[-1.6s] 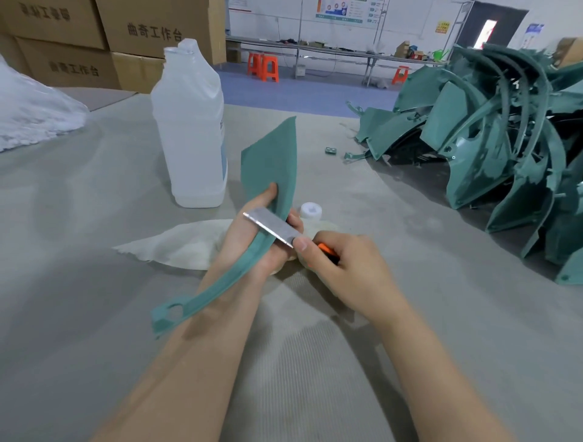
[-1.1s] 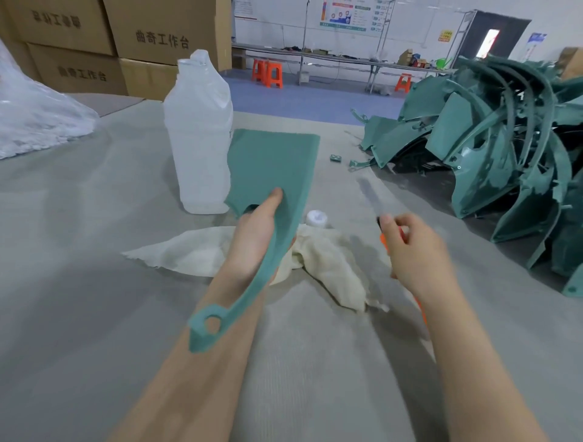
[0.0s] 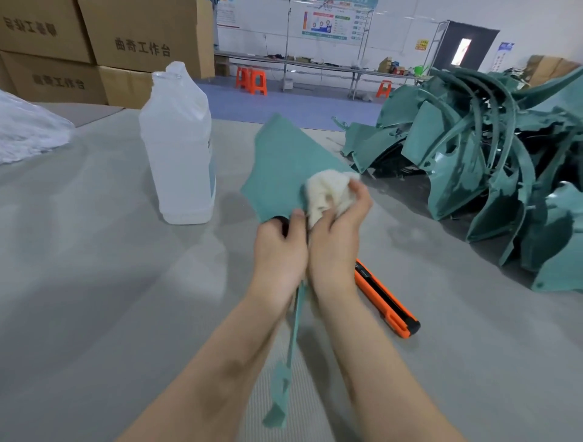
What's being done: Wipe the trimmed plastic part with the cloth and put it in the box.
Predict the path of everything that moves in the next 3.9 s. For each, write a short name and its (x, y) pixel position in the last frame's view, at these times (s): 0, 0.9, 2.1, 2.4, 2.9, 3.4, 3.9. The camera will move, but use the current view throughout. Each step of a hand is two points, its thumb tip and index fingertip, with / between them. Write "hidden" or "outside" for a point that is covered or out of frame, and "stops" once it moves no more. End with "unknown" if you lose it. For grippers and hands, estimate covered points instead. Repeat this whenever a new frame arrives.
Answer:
green plastic part with long curved arm: (287, 175) (282, 178) (267, 172) (265, 156) (240, 134) (232, 153) (361, 214)
off-white cloth: (328, 193) (350, 226) (291, 249) (294, 261) (339, 265) (345, 257) (347, 202)
left hand: (298, 207)/(307, 231) (283, 200)/(300, 209) (270, 194)/(277, 223) (269, 189)/(281, 207) (255, 172)/(261, 168) (229, 170)/(240, 166) (338, 256)/(352, 224)
right hand: (337, 202)/(351, 176) (380, 189)/(360, 198) (293, 232)/(275, 255) (296, 233)/(282, 252) (337, 210)/(335, 245) (340, 218)/(328, 235) (357, 205)/(344, 203)

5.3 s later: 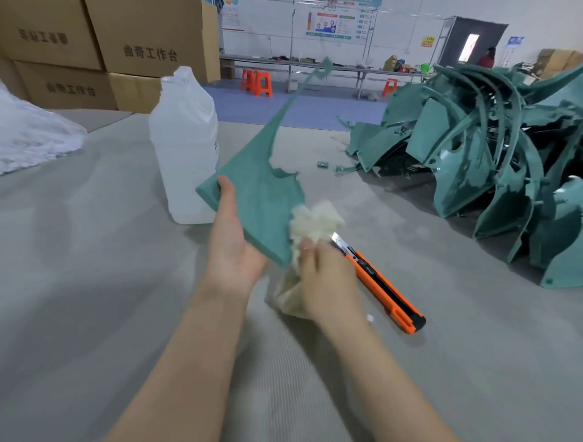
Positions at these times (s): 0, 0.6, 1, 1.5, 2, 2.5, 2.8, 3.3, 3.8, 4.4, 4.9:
green plastic part with long curved arm: (260, 196) (301, 202) (289, 209) (305, 204) (363, 237) (307, 207) (292, 188) (306, 208) (298, 212) (292, 199) (294, 198)
off-white cloth: (308, 239) (331, 255) (318, 209) (284, 198) (305, 278) (350, 217) (333, 186) (349, 235) (334, 260) (319, 238) (321, 236)
left hand: (223, 176)/(271, 175) (283, 184)/(304, 186) (308, 179)/(284, 172) (248, 192)/(292, 189) (304, 178)/(322, 189) (303, 198)/(317, 193) (283, 182)/(320, 186) (285, 190)/(322, 198) (278, 190)/(314, 198) (267, 184)/(315, 193) (267, 183)/(316, 192)
right hand: (302, 241)/(293, 263) (347, 189)/(326, 208) (311, 193)/(302, 192) (251, 222)/(266, 182) (328, 240)/(326, 235) (345, 211)/(376, 178) (307, 201)/(318, 186) (343, 196)/(338, 208) (326, 190)/(328, 204) (297, 207)/(302, 220) (298, 209)/(305, 224)

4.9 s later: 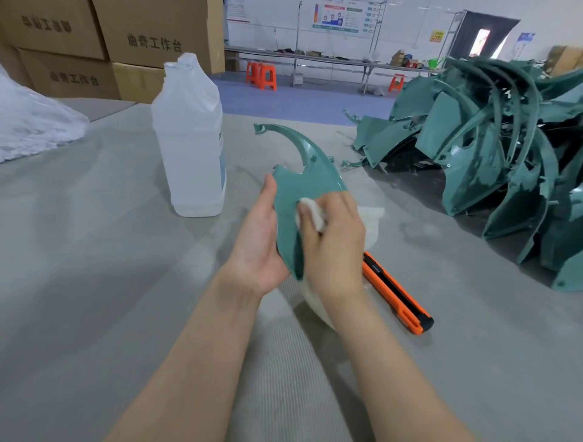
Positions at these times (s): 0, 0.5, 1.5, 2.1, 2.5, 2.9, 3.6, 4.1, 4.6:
green plastic part with long curved arm: (301, 191) (307, 191) (311, 192) (313, 193) (319, 203) (302, 217) (306, 259) (314, 312) (357, 169)
off-white cloth: (328, 232) (334, 240) (318, 268) (337, 265) (348, 277) (331, 249) (372, 269) (385, 266) (382, 266)
left hand: (273, 176)/(324, 187) (267, 170)/(324, 187) (294, 179)/(326, 189) (282, 172)/(318, 179) (294, 180)/(319, 185) (305, 189)/(323, 201) (307, 212)/(318, 229) (330, 246)/(334, 270) (337, 204)/(336, 188)
right hand: (305, 203)/(311, 219) (294, 211)/(302, 224) (320, 212)/(323, 224) (352, 188)/(353, 194) (380, 197)/(372, 222) (335, 179)/(345, 166) (371, 185)/(357, 209) (379, 211)/(374, 216) (416, 230)/(414, 241)

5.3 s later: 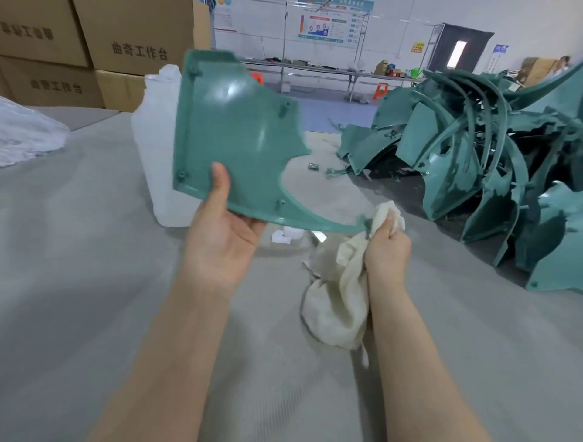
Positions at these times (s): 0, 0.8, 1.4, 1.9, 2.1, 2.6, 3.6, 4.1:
green plastic part with long curved arm: (239, 146) (278, 202) (319, 227) (287, 212) (285, 211) (288, 242) (263, 215) (273, 227)
off-white cloth: (344, 278) (342, 289) (349, 297) (372, 266) (328, 248) (348, 273) (309, 255) (310, 285)
left hand: (224, 165)/(247, 155) (259, 196)/(271, 196) (303, 241)/(311, 200) (280, 203)/(280, 195) (285, 198)/(296, 200) (277, 209)/(288, 209) (225, 179)/(264, 182) (251, 185)/(283, 190)
right hand: (394, 211)/(370, 228) (366, 186)/(351, 223) (348, 208)/(338, 228) (433, 195)/(396, 204) (327, 186)/(310, 183) (348, 207)/(336, 216) (307, 197)/(307, 198) (313, 217)/(318, 212)

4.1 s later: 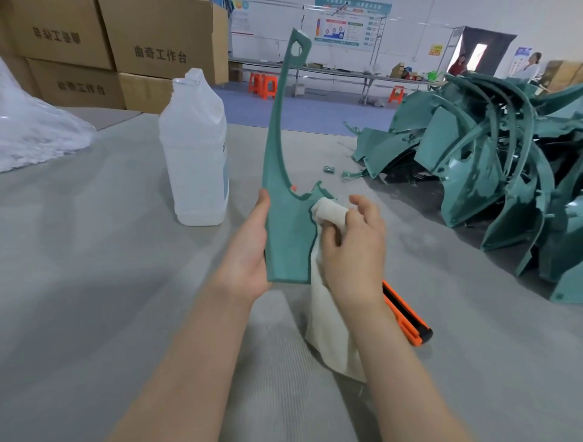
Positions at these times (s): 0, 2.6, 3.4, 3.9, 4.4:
green plastic part with long curved arm: (291, 228) (310, 199) (276, 192) (103, 196) hidden
off-white cloth: (328, 287) (413, 267) (314, 235) (300, 316) hidden
left hand: (271, 186)/(302, 191) (313, 215)/(318, 215) (264, 190)/(284, 193) (27, 174)/(72, 181) unknown
right hand: (331, 220)/(336, 214) (453, 167)/(423, 176) (286, 247)/(273, 216) (227, 180)/(239, 193) unknown

